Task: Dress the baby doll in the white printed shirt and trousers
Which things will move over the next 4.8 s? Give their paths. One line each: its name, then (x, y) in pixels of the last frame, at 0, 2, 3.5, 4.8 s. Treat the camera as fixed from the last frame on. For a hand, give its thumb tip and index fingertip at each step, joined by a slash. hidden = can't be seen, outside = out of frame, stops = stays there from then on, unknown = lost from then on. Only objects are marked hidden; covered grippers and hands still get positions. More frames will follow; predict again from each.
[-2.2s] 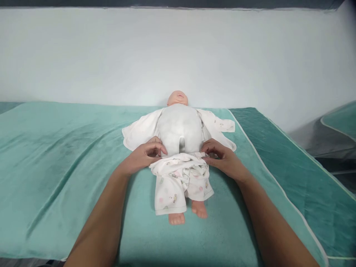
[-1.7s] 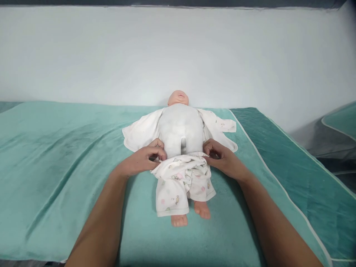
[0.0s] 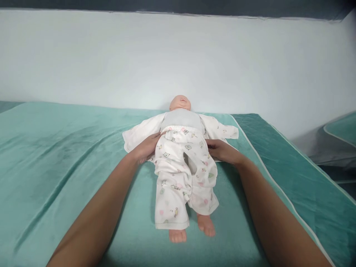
right hand: (202, 153)/(200, 153) (192, 147)/(189, 128) (194, 142)/(192, 132) unknown

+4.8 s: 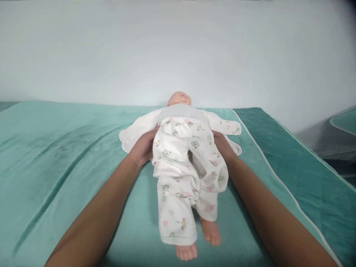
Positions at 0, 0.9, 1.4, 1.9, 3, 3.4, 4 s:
left hand: (164, 132)/(171, 127) (165, 137)/(169, 129) (161, 133)/(164, 128) (164, 127)/(165, 124) (164, 110)/(161, 114) (164, 117)/(164, 119) (163, 133)/(163, 134)

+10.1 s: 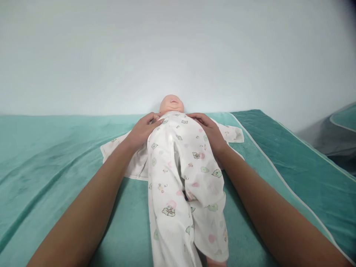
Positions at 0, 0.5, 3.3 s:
left hand: (166, 120)/(159, 126) (170, 120)/(164, 125) (142, 142)/(149, 138)
right hand: (194, 122)/(188, 118) (189, 122)/(179, 119) unknown

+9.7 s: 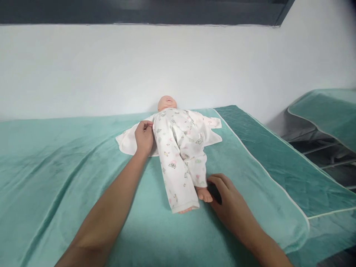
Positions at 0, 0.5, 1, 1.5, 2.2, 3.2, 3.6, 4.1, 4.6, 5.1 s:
left hand: (150, 129)/(153, 125) (150, 130)/(153, 126) (162, 127)/(168, 122) (165, 122)/(169, 115) (162, 111)/(158, 116) (158, 112)/(157, 118) (158, 108)/(159, 112) (161, 112)/(161, 114) (159, 112)/(163, 113) (154, 136)/(157, 129)
right hand: (211, 191)/(205, 183) (220, 197)/(214, 198) (211, 198)/(203, 193) (210, 155)/(212, 165) (175, 109)/(180, 112) (182, 107)/(185, 110) (185, 108)/(188, 110) (180, 110)/(180, 111) (165, 119)/(161, 116) (198, 136)/(193, 127)

